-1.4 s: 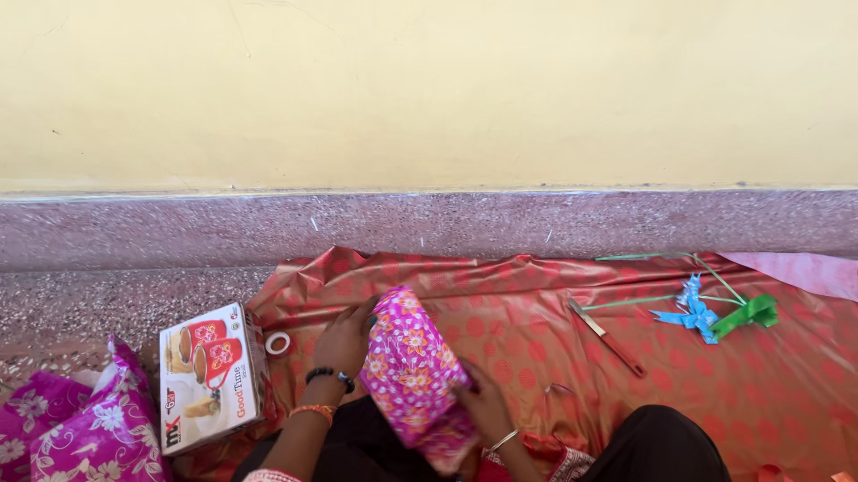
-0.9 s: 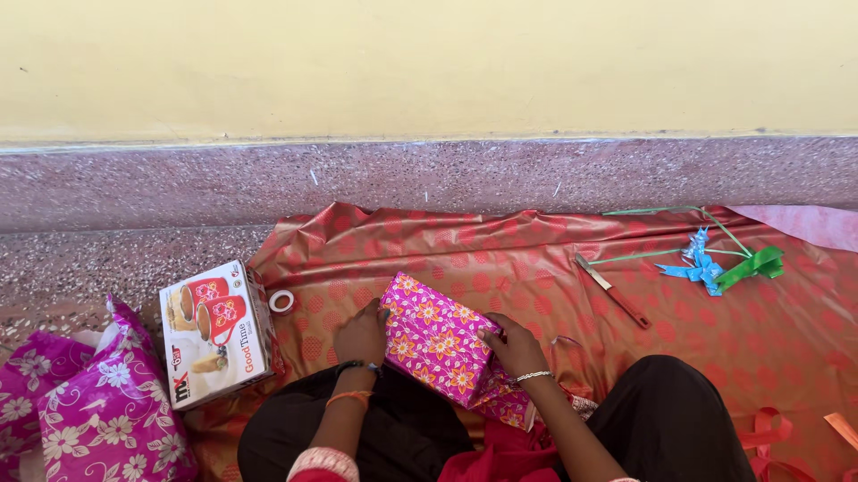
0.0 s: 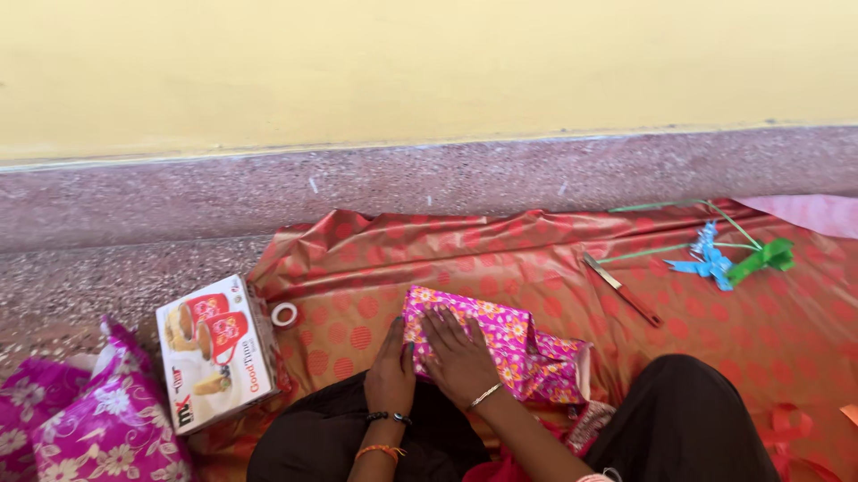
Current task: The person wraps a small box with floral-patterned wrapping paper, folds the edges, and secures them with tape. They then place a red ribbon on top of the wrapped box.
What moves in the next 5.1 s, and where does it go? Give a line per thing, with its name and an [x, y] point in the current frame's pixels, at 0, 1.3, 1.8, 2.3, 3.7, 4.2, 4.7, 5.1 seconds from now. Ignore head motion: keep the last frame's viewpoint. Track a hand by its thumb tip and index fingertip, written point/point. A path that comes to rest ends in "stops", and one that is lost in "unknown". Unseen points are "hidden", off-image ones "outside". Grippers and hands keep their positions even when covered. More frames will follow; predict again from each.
left hand: [410, 347]/[399, 321] [420, 341]/[401, 314] [431, 343]/[416, 320] [446, 355]/[412, 316] [446, 352]/[406, 317] [446, 351]/[407, 315] [445, 351]/[408, 311] [447, 349]/[414, 313]
right hand: [424, 359]/[426, 317] [453, 387]/[454, 304] [446, 383]/[451, 302] [448, 379]/[457, 303] [589, 333]/[593, 306] [570, 341]/[571, 315] [503, 384]/[516, 315] [571, 346]/[583, 307]

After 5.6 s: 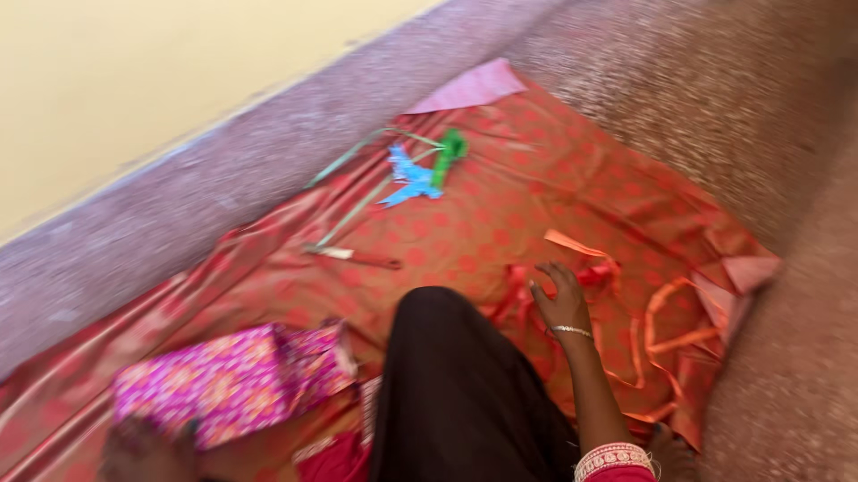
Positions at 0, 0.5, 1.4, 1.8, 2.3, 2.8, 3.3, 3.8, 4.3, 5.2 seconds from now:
box wrapped in pink floral paper: [214, 386] [230, 376] [259, 357] [259, 358] [270, 360] [260, 372] [260, 369] [247, 365] [245, 367] [237, 376]
red ribbon: [526, 284] [559, 286] [413, 250] [522, 203] [86, 28] [191, 379] [130, 364] [57, 421] [39, 422] [79, 427]
right hand: [530, 281]/[538, 263] [539, 292]/[542, 297] [463, 210]/[449, 214] [553, 171]/[521, 169] [205, 46]/[198, 78] [267, 372]/[227, 348] [202, 363]/[181, 328] [148, 401]/[112, 378] [205, 387]/[148, 381] [241, 379]/[213, 377]

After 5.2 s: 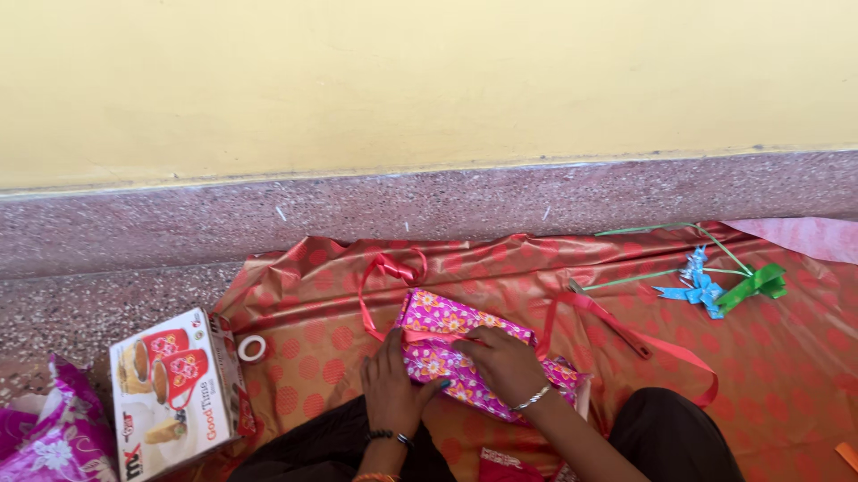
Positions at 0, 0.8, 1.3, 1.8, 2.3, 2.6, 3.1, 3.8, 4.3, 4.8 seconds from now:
box wrapped in pink floral paper: [463, 351] [466, 346] [467, 353] [470, 357] [484, 361] [464, 360] [467, 356] [471, 356] [472, 356] [460, 362]
red ribbon: [429, 336] [509, 356] [499, 359] [489, 368] [443, 378] [400, 376] [457, 392] [504, 426] outside outside
left hand: [447, 379]/[395, 326] [445, 374]/[397, 323] [442, 379]/[399, 335] [443, 382]/[398, 340] [442, 390]/[387, 353] [444, 390]/[393, 351] [444, 381]/[396, 343] [432, 372]/[395, 341] [418, 352]/[397, 340] [451, 437]/[430, 418]
right hand: [474, 358]/[457, 343] [532, 369]/[532, 360] [531, 366]/[533, 357] [526, 351]/[529, 326] [386, 358]/[378, 339] [451, 360]/[448, 338] [531, 401]/[528, 384] [523, 451]/[525, 433] [524, 408]/[518, 411] [516, 358]/[518, 345]

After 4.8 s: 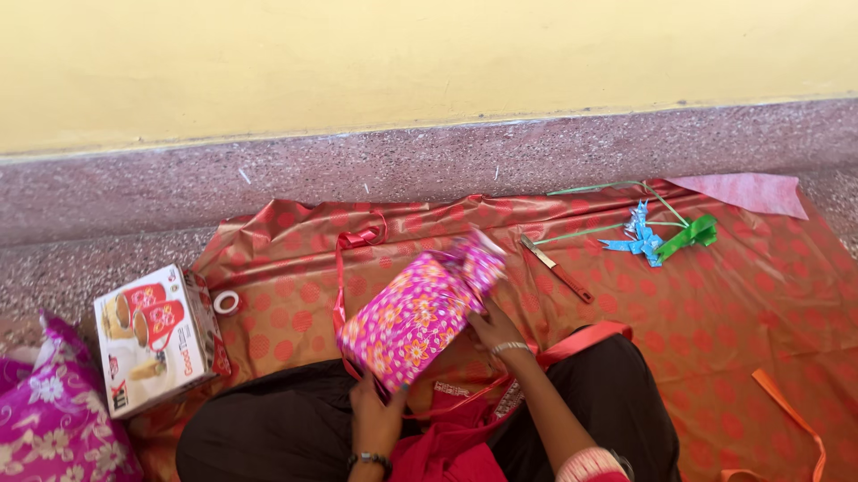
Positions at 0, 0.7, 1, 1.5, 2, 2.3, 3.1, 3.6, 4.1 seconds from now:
box wrapped in pink floral paper: [413, 319] [394, 350] [384, 359] [389, 352] [393, 348] [395, 348] [393, 355] [391, 369] [392, 368]
small shiny wrapping paper scrap: hidden hidden hidden hidden hidden hidden [434, 264] [429, 287] [428, 299]
small pink wrapping paper scrap: hidden hidden hidden hidden hidden hidden [357, 268] [357, 293] [349, 305]
left hand: [401, 383]/[384, 369] [402, 431]/[402, 408] [350, 303]/[338, 284] [385, 294]/[361, 274] [376, 279]/[369, 276] [371, 290]/[371, 294] [367, 297]/[374, 284] [364, 304]/[374, 289] [364, 308]/[368, 311]
right hand: [467, 314]/[472, 304] [427, 313]/[428, 304] [421, 318]/[423, 297] [401, 299]/[415, 267] [416, 287]/[423, 284] [434, 278]/[422, 290] [441, 297]/[435, 296] [442, 315]/[443, 296] [448, 316]/[443, 308]

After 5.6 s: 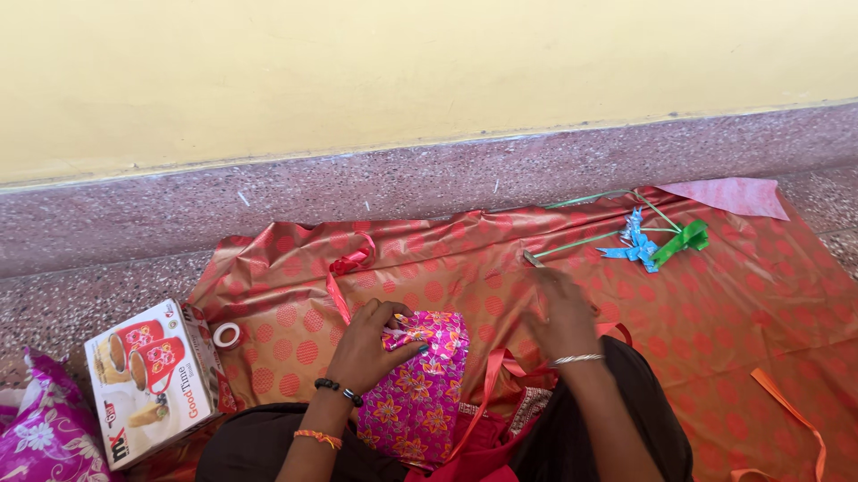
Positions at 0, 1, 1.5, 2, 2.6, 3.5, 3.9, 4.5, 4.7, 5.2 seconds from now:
box wrapped in pink floral paper: [413, 388] [418, 390] [417, 391] [423, 371] [424, 365] [420, 381] [421, 378] [421, 390] [422, 393] [412, 388]
small pink wrapping paper scrap: [398, 319] [491, 251] [538, 216] stops
left hand: [422, 346]/[406, 315] [418, 356]/[410, 326] [385, 326]/[403, 313] [413, 324]/[416, 302] [415, 311]/[420, 284] [401, 309]/[409, 313] [410, 312]/[413, 284] [397, 335]/[417, 314] [393, 344]/[420, 330] [378, 381]/[405, 348]
right hand: [521, 314]/[527, 284] [501, 316]/[508, 270] [467, 359]/[453, 333] [476, 320]/[470, 302] [460, 326]/[459, 299] [459, 328]/[451, 317] [452, 322]/[456, 296] [479, 350]/[450, 328] [479, 359]/[445, 340] [454, 403]/[439, 357]

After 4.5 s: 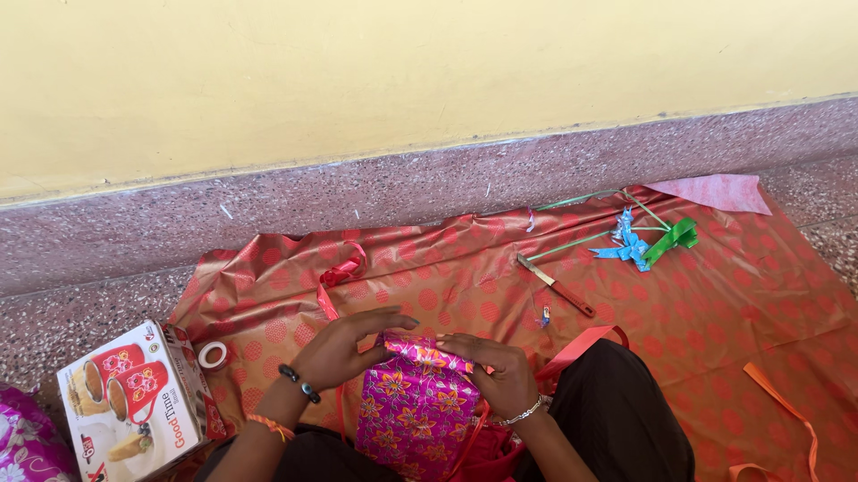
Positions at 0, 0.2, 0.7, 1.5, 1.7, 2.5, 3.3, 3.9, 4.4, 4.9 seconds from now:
box wrapped in pink floral paper: [417, 408] [418, 411] [408, 409] [414, 404] [412, 403] [409, 403] [382, 363] [377, 364] [385, 364] [400, 347]
left hand: [390, 352]/[410, 328] [386, 361]/[414, 345] [372, 403]/[399, 367] [391, 379]/[411, 360] [398, 374]/[406, 356] [411, 379]/[404, 358] [351, 301]/[336, 299] [343, 304]/[339, 298] [349, 317]/[335, 302] [349, 369]/[327, 341]
right hand: [474, 363]/[444, 342] [475, 372]/[439, 355] [451, 421]/[434, 374] [452, 384]/[444, 349] [448, 377]/[445, 342] [445, 372]/[442, 343] [410, 360]/[412, 332] [420, 421]/[417, 409] [438, 412]/[434, 402] [462, 346]/[469, 329]

